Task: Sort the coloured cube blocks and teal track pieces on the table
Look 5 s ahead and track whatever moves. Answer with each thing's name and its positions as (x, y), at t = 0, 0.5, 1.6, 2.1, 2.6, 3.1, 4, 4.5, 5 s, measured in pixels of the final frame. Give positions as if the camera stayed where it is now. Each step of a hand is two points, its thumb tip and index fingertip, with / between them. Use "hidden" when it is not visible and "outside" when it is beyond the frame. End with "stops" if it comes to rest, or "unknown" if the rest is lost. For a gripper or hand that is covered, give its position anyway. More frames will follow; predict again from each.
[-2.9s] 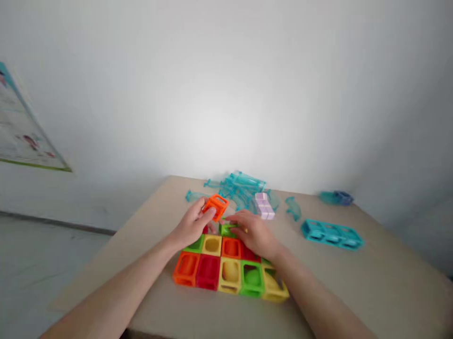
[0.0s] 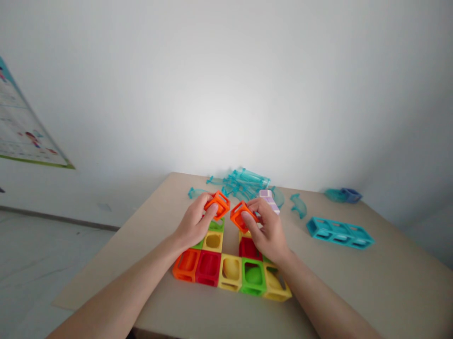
orange cube block: (218, 205) (221, 209) (218, 214) (213, 216) (211, 205) (207, 201) (207, 204) (214, 206) (217, 205)
orange cube block: (242, 217) (239, 218) (240, 214) (234, 219) (231, 207) (226, 201) (225, 208) (232, 215) (235, 215)
orange cube block: (186, 265) (186, 265) (186, 265) (186, 265) (186, 265) (176, 265) (246, 213) (251, 225) (256, 225)
left hand: (217, 205)/(219, 203) (222, 212)/(223, 207) (224, 216)/(227, 218) (226, 223)/(231, 216) (220, 206)/(227, 203) (214, 199)/(223, 200) (219, 206)/(223, 204) (227, 223)/(232, 211) (226, 221)/(231, 206)
right hand: (245, 214)/(247, 218) (243, 220)/(246, 222) (238, 225)/(236, 212) (238, 224)/(228, 217) (241, 222)/(241, 212) (182, 276)/(188, 268) (252, 210)/(243, 218) (240, 234)/(243, 212) (243, 234)/(247, 213)

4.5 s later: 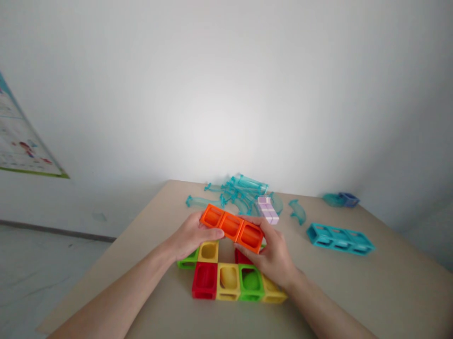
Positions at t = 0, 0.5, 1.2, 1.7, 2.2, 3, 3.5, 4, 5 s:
orange cube block: (212, 218) (215, 216) (237, 219) (335, 265) (336, 261) (336, 251) stops
orange cube block: (231, 226) (234, 226) (259, 228) (362, 274) (361, 274) (360, 259) stops
orange cube block: (251, 236) (255, 237) (286, 237) (394, 285) (392, 279) (388, 268) stops
red cube block: (205, 281) (205, 281) (205, 281) (205, 281) (205, 281) (202, 279) (200, 255) (205, 207) (211, 214)
red cube block: (243, 257) (243, 257) (243, 257) (243, 257) (243, 257) (243, 257) (243, 255) (243, 254) (235, 248)
left hand: (226, 234)/(231, 221) (225, 232)/(230, 215) (223, 243)/(232, 225) (222, 231)/(228, 230) (219, 227)/(226, 229) (216, 215)/(220, 219) (212, 210)/(219, 218) (203, 199)/(208, 201) (211, 207)/(215, 207)
right hand: (240, 244)/(242, 222) (242, 245)/(246, 223) (269, 242)/(273, 223) (384, 281)/(369, 255) (333, 239)/(325, 223) (197, 309)/(203, 269) (211, 247)/(214, 258) (257, 258)/(236, 254) (239, 249)/(240, 250)

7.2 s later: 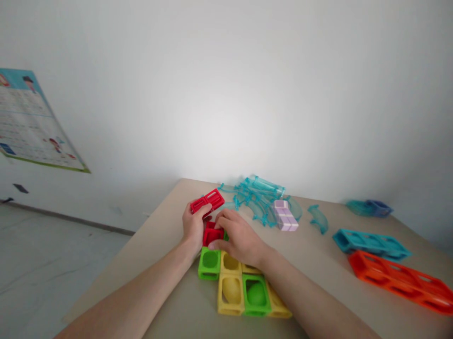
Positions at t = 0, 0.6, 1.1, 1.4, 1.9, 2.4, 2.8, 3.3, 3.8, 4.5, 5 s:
red cube block: (200, 207) (203, 207) (200, 205) (197, 204) (220, 239) (223, 227) (213, 212) (213, 211) (213, 210) (244, 218) (376, 314)
red cube block: (215, 200) (220, 201) (217, 198) (213, 196) (230, 260) (243, 234) (232, 214) (232, 213) (234, 212) (265, 221) (414, 329)
red cube block: (212, 234) (214, 235) (226, 230) (235, 235) (253, 233) (255, 224) (257, 217) (259, 215) (263, 215) (316, 239) hidden
green cube block: hidden hidden (232, 252) (252, 256) stops
left hand: (210, 203)/(202, 201) (215, 206)/(205, 201) (212, 205)/(205, 200) (209, 203)/(200, 197) (216, 249)/(225, 227) (230, 236)/(229, 216) (226, 217)/(220, 204) (229, 215)/(221, 200) (230, 225)/(218, 204) (224, 223)/(225, 202) (220, 216)/(223, 205)
right hand: (209, 245)/(217, 235) (214, 238)/(223, 237) (223, 223)/(234, 233) (238, 225)/(241, 219) (252, 244)/(248, 231) (246, 231)/(253, 228) (247, 212)/(248, 204) (247, 215)/(240, 206) (245, 227)/(243, 208) (288, 237)/(268, 217) outside/(402, 302)

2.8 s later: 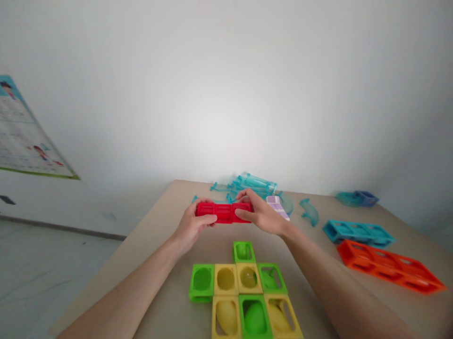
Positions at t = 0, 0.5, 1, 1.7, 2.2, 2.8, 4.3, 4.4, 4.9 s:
red cube block: (205, 212) (206, 210) (205, 209) (235, 216) (365, 300) (369, 304) (390, 312) (389, 311) (386, 303)
red cube block: (224, 213) (224, 211) (225, 210) (256, 217) (399, 311) (400, 316) (423, 326) (419, 326) (426, 319)
red cube block: (242, 213) (244, 211) (247, 211) (289, 229) outside outside stops
left hand: (216, 216)/(210, 203) (219, 214)/(212, 199) (220, 223)/(208, 203) (213, 222)/(215, 201) (209, 215)/(212, 204) stops
right hand: (237, 209)/(239, 202) (237, 212)/(231, 204) (234, 224)/(233, 206) (275, 231)/(256, 213) outside/(386, 287) (367, 252)/(353, 230) (406, 284)/(389, 254) (395, 282)/(375, 254) (390, 273)/(390, 245)

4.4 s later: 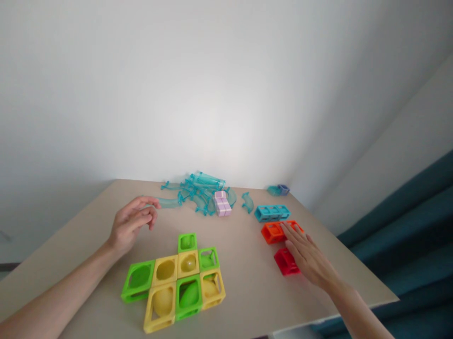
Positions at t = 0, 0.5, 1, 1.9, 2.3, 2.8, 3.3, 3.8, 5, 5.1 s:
red cube block: (285, 262) (284, 257) (283, 252) stops
red cube block: (297, 265) (298, 259) (300, 252) stops
green cube block: (188, 243) (188, 243) (188, 243) (165, 219) (161, 203) (183, 223) (180, 215) (174, 213) (194, 214) (193, 213)
green cube block: (208, 259) (208, 259) (208, 259) (201, 239) (200, 236) (197, 234) (191, 229) (189, 224) (206, 221) (204, 221)
green cube block: (138, 281) (138, 281) (138, 281) (138, 281) (138, 281) (138, 281) (138, 281) (138, 281) (143, 239) (143, 239)
left hand: (152, 214)/(156, 203) (152, 215)/(156, 204) (160, 223)/(168, 216) (169, 216)/(169, 211) (153, 202)/(156, 195) (174, 230)/(171, 228) (170, 224)/(168, 221) (164, 223)/(160, 220) (162, 211)/(159, 224) (162, 211)/(158, 226)
right hand: (288, 242)/(282, 226) (287, 237)/(289, 218) (238, 257)/(233, 230) (198, 230)/(203, 238) (197, 229)/(203, 238) (195, 227)/(199, 233) (192, 229)/(200, 234) (186, 237)/(194, 210) (203, 228)/(205, 212) (200, 228)/(204, 213)

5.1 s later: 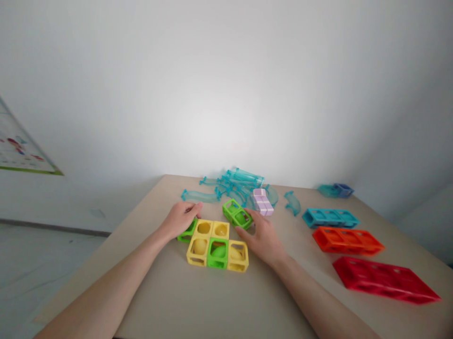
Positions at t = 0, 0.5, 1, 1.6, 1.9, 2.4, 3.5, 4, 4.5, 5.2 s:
green cube block: (232, 210) (237, 199) (223, 209) (214, 224) (209, 223) (214, 218) (220, 205) (210, 202) (206, 199) (205, 199)
green cube block: (243, 219) (245, 211) (234, 229) (228, 238) (226, 237) (232, 226) (231, 224) (221, 219) (219, 210) (219, 209)
green cube block: (188, 230) (194, 235) (195, 224) (184, 205) (191, 207) (194, 210) (200, 216) (190, 211) (196, 215) (194, 215)
yellow cube block: (238, 256) (238, 256) (238, 256) (238, 256) (238, 256) (238, 256) (238, 256) (238, 256) (238, 256) (236, 247)
left hand: (203, 206)/(200, 220) (205, 210)/(194, 228) (203, 209)/(209, 214) (179, 186)/(192, 193) (188, 191)/(200, 190) (192, 193)/(202, 191) (206, 209)/(202, 222) (201, 204)/(195, 210) (198, 202)/(200, 202) (195, 201)/(200, 201)
right hand: (240, 227)/(243, 211) (246, 213)/(249, 205) (246, 236)/(235, 215) (237, 243)/(230, 223) (231, 244)/(228, 224) (237, 231)/(236, 217) (237, 229)/(240, 227) (227, 262)/(233, 219) (228, 257)/(220, 225) (229, 246)/(223, 228)

